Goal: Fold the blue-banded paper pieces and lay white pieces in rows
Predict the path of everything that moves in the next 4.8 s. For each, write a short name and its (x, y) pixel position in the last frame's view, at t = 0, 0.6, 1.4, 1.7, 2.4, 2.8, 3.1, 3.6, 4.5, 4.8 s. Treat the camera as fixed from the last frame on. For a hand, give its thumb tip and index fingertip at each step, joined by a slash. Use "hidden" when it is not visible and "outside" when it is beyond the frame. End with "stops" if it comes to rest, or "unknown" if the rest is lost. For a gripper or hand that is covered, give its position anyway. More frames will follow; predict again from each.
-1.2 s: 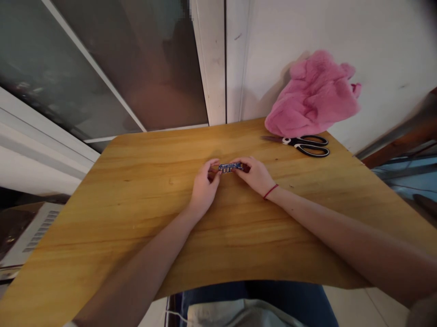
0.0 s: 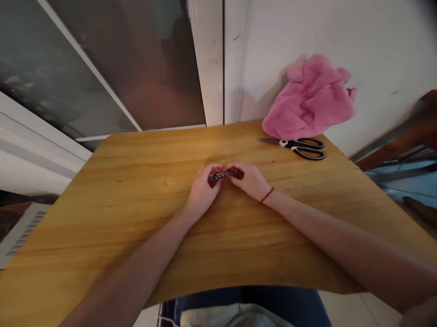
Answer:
left hand: (220, 180)/(223, 170) (220, 179)/(221, 169) (222, 180)/(222, 168) (222, 169)/(225, 160) (216, 169)/(223, 166) (213, 172)/(219, 165) (216, 171)/(222, 167) (219, 173)/(219, 166) (212, 172)/(215, 165) (219, 171)/(224, 169)
right hand: (228, 177)/(223, 173) (227, 179)/(222, 172) (228, 176)/(224, 172) (223, 176)/(222, 169) (215, 186)/(220, 176) (217, 184)/(218, 173) (216, 185)/(219, 176) (217, 183)/(222, 175) (224, 173)/(229, 164) (220, 178)/(223, 171)

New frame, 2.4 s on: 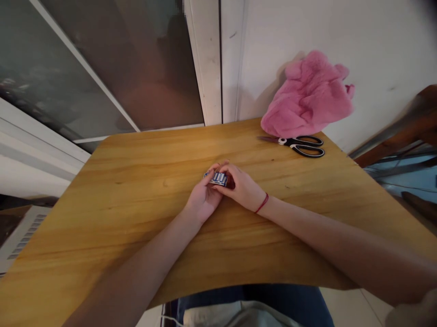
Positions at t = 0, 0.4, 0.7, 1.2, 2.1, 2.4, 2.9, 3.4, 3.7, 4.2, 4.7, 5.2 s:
stack of blue-and-white paper pieces: (218, 179) (219, 177) (222, 179) (225, 176) (227, 168) (225, 173) (221, 171) (219, 172) (219, 168) (222, 173) (220, 168) (218, 170)
left hand: (215, 168)/(222, 165) (213, 171)/(218, 164) (215, 171)/(222, 166) (218, 172)/(218, 165) (212, 171)/(215, 165) (218, 170)/(223, 168) (215, 171)/(216, 165) (217, 171)/(219, 164) (208, 168)/(210, 161) (215, 169)/(219, 164) (210, 169)/(210, 162) (208, 167)/(208, 156)
right hand: (215, 186)/(219, 175) (217, 183)/(217, 173) (216, 185)/(218, 176) (217, 182)/(221, 174) (224, 172)/(228, 163) (220, 178)/(222, 171) (220, 177)/(219, 167) (220, 178)/(221, 170) (223, 172)/(224, 163) (220, 177)/(221, 168) (224, 171)/(224, 162) (221, 174)/(221, 166)

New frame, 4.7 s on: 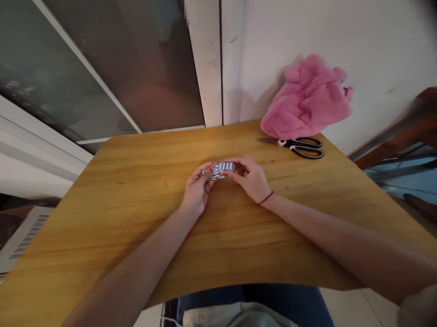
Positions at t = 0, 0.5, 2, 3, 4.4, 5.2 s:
stack of blue-and-white paper pieces: (221, 169) (218, 171) (218, 169) (215, 170) (222, 176) (219, 180)
left hand: (211, 169)/(211, 163) (209, 168)/(209, 157) (212, 172)/(212, 162) (212, 172)/(210, 160) (222, 176)/(223, 171) (214, 173)/(218, 168)
right hand: (224, 171)/(225, 163) (222, 175)/(221, 167) (233, 162)/(233, 152) (235, 165)/(231, 158) (224, 178)/(219, 175) (221, 179)/(215, 175)

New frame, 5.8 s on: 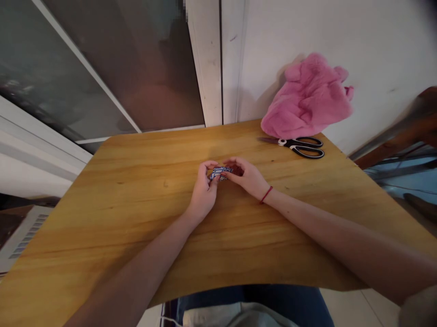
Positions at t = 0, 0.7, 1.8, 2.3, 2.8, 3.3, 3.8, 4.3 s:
left hand: (219, 175)/(218, 165) (220, 178)/(220, 172) (212, 173)/(213, 173) (212, 175)/(212, 175) (220, 180)/(221, 176) stops
right hand: (222, 174)/(222, 166) (225, 177)/(221, 171) (230, 171)/(226, 168) (227, 174)/(223, 169) (228, 179)/(222, 173) (227, 176)/(222, 171) stops

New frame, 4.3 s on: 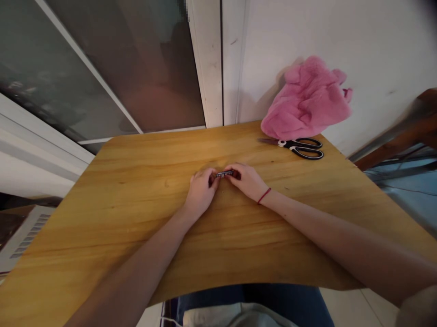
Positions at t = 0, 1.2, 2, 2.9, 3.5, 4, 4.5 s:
left hand: (218, 178)/(219, 177) (219, 179)/(220, 175) (218, 178)/(220, 175) (216, 173)/(217, 175) (217, 174)/(218, 175) (213, 169)/(214, 172) (216, 173)/(218, 176)

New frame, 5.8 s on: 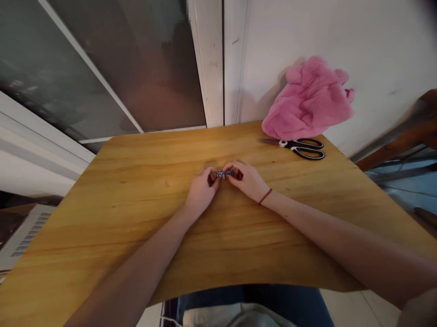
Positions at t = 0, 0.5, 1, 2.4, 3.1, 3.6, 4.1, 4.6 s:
right hand: (229, 176)/(224, 173) (229, 176)/(227, 175) (228, 176)/(226, 174) (228, 165)/(231, 166) (233, 160)/(235, 161) (226, 170)/(225, 174) (229, 179)/(222, 174) (229, 177)/(223, 173)

